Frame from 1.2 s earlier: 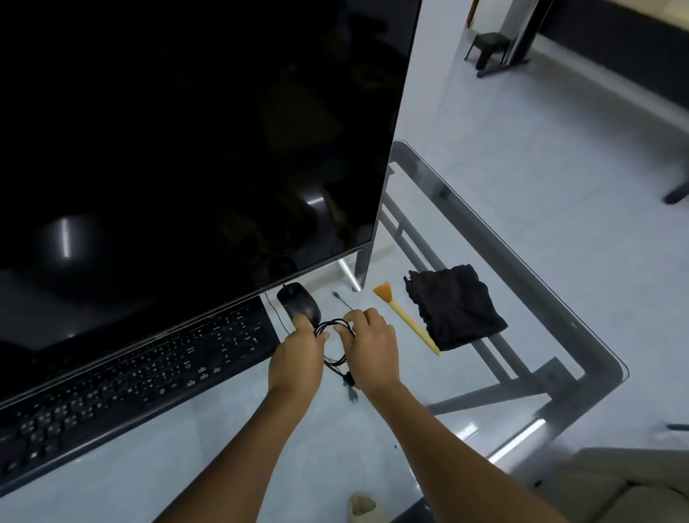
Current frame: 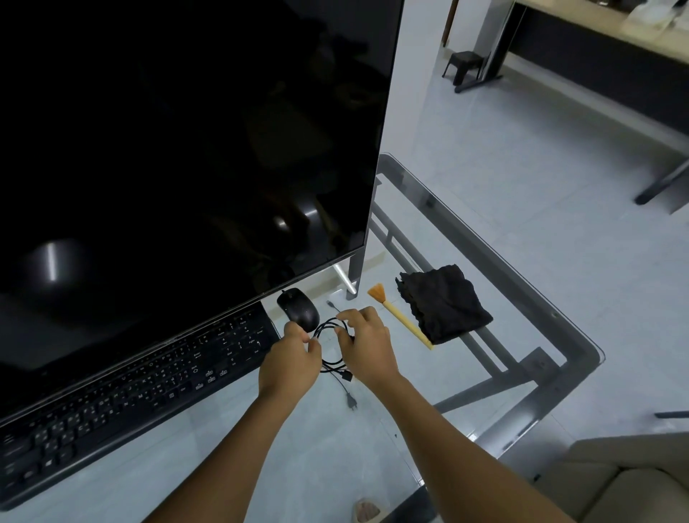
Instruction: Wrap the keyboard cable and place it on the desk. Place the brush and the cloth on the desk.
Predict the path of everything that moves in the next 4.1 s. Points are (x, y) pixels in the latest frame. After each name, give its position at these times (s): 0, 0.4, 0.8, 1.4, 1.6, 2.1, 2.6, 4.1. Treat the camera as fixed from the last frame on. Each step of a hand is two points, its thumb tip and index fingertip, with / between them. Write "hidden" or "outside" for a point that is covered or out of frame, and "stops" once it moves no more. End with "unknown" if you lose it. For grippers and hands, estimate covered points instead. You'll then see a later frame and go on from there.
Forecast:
yellow brush: (398, 315) (398, 315) (398, 315) (440, 290) (443, 286) (656, 87) outside outside
black cloth: (444, 303) (444, 303) (444, 303) (431, 308) (436, 305) (558, 154) outside outside
left hand: (311, 336)/(304, 335) (317, 340)/(306, 342) (341, 299)/(333, 306) (401, 299)/(393, 309) (398, 296)/(393, 305) (519, 127)/(507, 151) outside outside
right hand: (338, 326)/(337, 315) (343, 329)/(341, 319) (382, 303)/(378, 293) (448, 284)/(464, 277) (449, 279)/(457, 279) (563, 96)/(564, 90) outside outside

